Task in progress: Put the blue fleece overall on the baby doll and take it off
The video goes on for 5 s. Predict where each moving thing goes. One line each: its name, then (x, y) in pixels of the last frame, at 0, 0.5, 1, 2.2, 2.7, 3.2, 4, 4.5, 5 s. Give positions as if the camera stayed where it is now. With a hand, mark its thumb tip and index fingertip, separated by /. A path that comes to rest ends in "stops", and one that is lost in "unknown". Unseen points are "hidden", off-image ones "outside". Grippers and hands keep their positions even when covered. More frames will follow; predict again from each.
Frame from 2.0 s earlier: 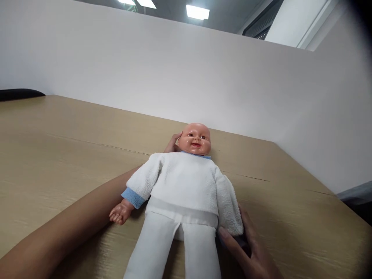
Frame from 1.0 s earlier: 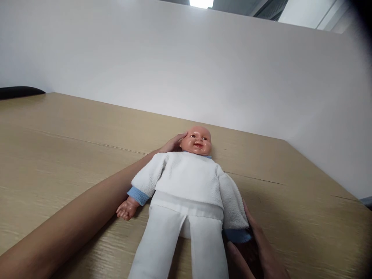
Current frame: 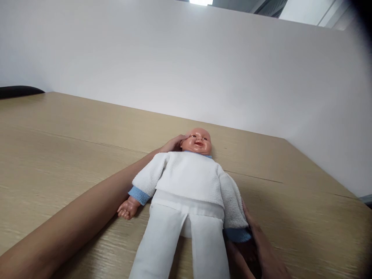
baby doll in white top: (188, 198) (188, 198) (188, 198) (187, 207) stops
right hand: (233, 242)/(238, 206) (234, 243)/(238, 206) (236, 238)/(235, 205) outside/(347, 270) unknown

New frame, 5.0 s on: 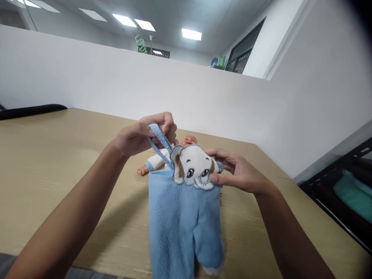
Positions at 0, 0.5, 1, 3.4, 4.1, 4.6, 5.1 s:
blue fleece overall: (186, 209) (190, 190) (192, 195) (192, 222) (186, 210) (187, 216) (180, 222)
left hand: (162, 133)/(161, 135) (178, 138)/(191, 150) (195, 153)/(195, 153) (182, 225)/(185, 214) (177, 193)/(178, 191) (172, 202)/(170, 196) (164, 219)/(163, 210)
right hand: (208, 180)/(201, 159) (205, 159)/(215, 158) (206, 177)/(205, 163) (188, 231)/(180, 201) (186, 198)/(186, 191) (186, 201)/(193, 206) (179, 216)/(179, 209)

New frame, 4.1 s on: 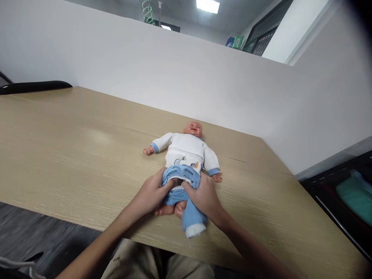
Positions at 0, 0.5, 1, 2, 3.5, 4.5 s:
blue fleece overall: (186, 191) (186, 196) (179, 201) (189, 186) (197, 187) (195, 188)
left hand: (178, 176)/(179, 174) (173, 183)/(171, 178) (165, 197)/(164, 190) (166, 178)/(168, 168) (198, 174)/(196, 172) (195, 182)/(191, 181)
right hand: (187, 181)/(186, 175) (187, 183)/(193, 188) (179, 196)/(179, 190) (191, 180)/(190, 169) (206, 173)/(198, 171) (210, 191)/(199, 187)

